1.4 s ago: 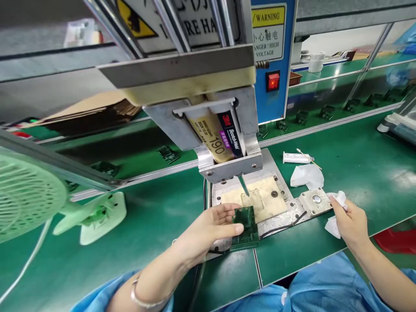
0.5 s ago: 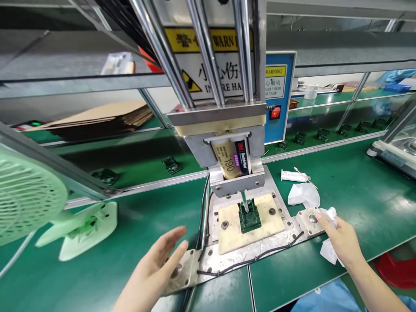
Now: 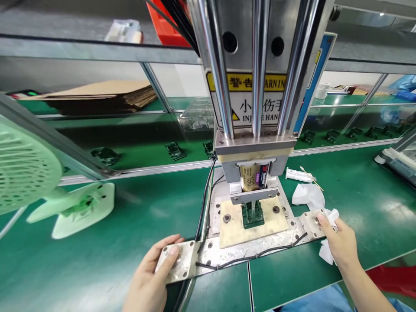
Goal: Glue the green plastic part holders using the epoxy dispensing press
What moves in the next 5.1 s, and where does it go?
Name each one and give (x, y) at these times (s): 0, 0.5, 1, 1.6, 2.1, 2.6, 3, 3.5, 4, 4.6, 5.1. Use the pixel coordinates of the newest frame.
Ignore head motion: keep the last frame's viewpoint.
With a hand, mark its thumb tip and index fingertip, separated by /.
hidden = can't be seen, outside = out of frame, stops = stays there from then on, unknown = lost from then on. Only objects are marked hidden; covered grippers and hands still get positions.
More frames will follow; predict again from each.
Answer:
green plastic part holder: (252, 213) (252, 213) (252, 213) (252, 213) (252, 213) (252, 213) (252, 213) (252, 213) (252, 213) (251, 224) (261, 292)
crumpled white tissue: (329, 231) (331, 231) (332, 231) (333, 228) (334, 227) (333, 227) (333, 228) (333, 229) (333, 229) (333, 229) (290, 308)
left hand: (180, 243)/(178, 239) (186, 243)/(180, 238) (189, 245)/(179, 239) (189, 245)/(181, 238) (188, 247)/(180, 240) (187, 247)/(180, 240) (189, 245)/(180, 240) (189, 246)/(180, 241) (221, 240)/(204, 209) (264, 228)/(256, 214) outside/(284, 274)
right hand: (316, 216)/(317, 223) (319, 214)/(321, 224) (319, 214)/(321, 222) (323, 212)/(330, 227) (324, 212)/(337, 232) (324, 212)/(339, 232) (322, 213)/(334, 232) (322, 213)/(331, 230) (322, 213)/(328, 228) (321, 211)/(323, 219) outside

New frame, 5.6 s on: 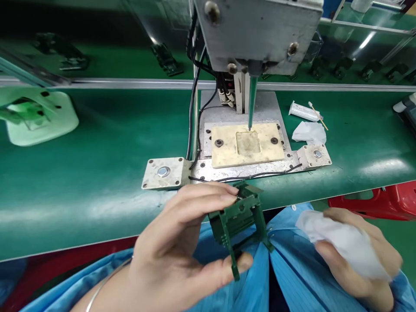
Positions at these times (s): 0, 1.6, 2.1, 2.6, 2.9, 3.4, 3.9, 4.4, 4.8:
green plastic part holder: (239, 225) (143, 60) stops
green plastic part holder: (62, 52) (62, 52) (39, 44) (128, 123) (144, 129) (247, 141) stops
crumpled white tissue: hidden hidden hidden (325, 180) (326, 176) (326, 175) (330, 175) (319, 164) (319, 164)
left hand: (249, 254)/(238, 199) (114, 49)/(84, 33) (66, 38)/(63, 46) (132, 129)/(131, 131) (143, 132)/(116, 110) (252, 143)/(239, 121) unknown

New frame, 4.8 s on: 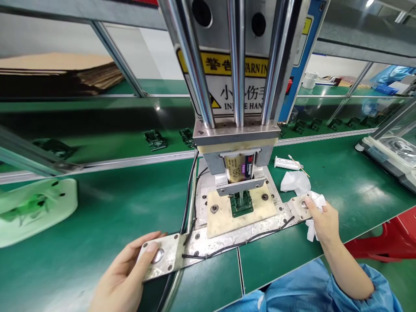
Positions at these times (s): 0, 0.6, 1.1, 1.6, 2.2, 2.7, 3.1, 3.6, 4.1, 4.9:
green plastic part holder: (241, 203) (241, 203) (241, 203) (241, 203) (241, 203) (241, 203) (241, 203) (241, 203) (241, 203) (252, 267)
crumpled white tissue: (315, 211) (316, 210) (317, 210) (317, 210) (319, 207) (319, 206) (319, 206) (320, 206) (319, 207) (289, 274)
left hand: (157, 242)/(158, 236) (159, 242)/(157, 235) (164, 240)/(160, 234) (162, 243)/(158, 236) (170, 238)/(161, 235) (161, 246)/(158, 236) (163, 243)/(157, 236) (162, 245)/(159, 236) (241, 222)/(225, 181) (271, 292)/(263, 244)
right hand: (305, 198)/(305, 200) (304, 198)/(306, 201) (305, 198)/(307, 200) (306, 198)/(308, 202) (308, 196)/(311, 201) (308, 196)/(313, 204) (309, 196)/(316, 206) (309, 196)/(313, 203) (308, 195)/(310, 198) outside/(289, 286)

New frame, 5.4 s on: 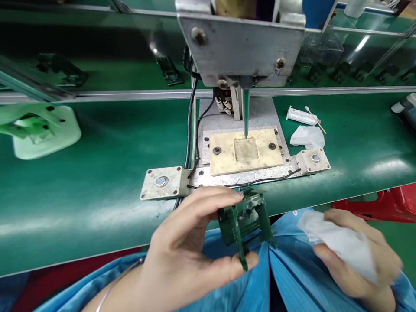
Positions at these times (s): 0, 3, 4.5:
green plastic part holder: (246, 225) (143, 53) (143, 53)
green plastic part holder: (62, 69) (174, 142) (246, 141)
crumpled white tissue: (338, 241) (328, 180) (319, 163)
left hand: (251, 251)/(241, 202) (173, 134)/(149, 118) unknown
right hand: (309, 245)/(311, 251) (325, 172)/(329, 190) (314, 151)/(313, 150)

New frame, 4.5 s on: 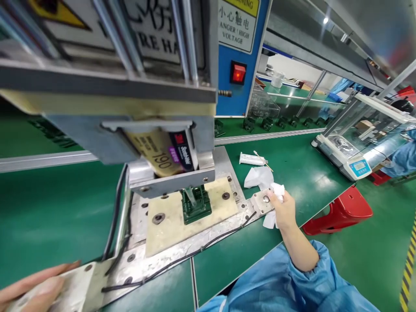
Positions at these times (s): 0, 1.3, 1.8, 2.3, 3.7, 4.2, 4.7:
green plastic part holder: (196, 204) (196, 204) (196, 204) (196, 204) (196, 204) (198, 204) (187, 241)
crumpled white tissue: (275, 201) (278, 198) (277, 200) (282, 202) (283, 200) stops
right hand: (268, 192)/(269, 189) (272, 186)/(270, 185) (274, 187)/(269, 187) (277, 190)/(277, 189) (277, 190)/(279, 193) (275, 190)/(276, 192) (279, 192)/(279, 191)

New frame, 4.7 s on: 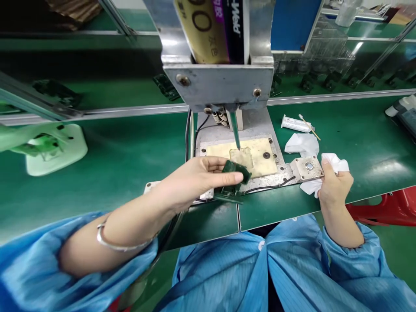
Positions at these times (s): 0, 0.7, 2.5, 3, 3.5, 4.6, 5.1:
green plastic part holder: (233, 179) (238, 240) (139, 89) (144, 88) stops
green plastic part holder: (57, 93) (57, 93) (57, 93) (55, 88) (112, 119) (238, 154) (239, 158)
crumpled white tissue: (328, 171) (266, 274) hidden hidden hidden (319, 179) (318, 177)
left hand: (249, 178)/(240, 171) (244, 251)/(249, 219) (142, 84)/(120, 75) (67, 79)/(60, 86) (126, 119)/(116, 126) (247, 161)/(238, 143) (172, 171)/(170, 163)
right hand: (323, 161)/(322, 161) (272, 280)/(284, 296) unknown

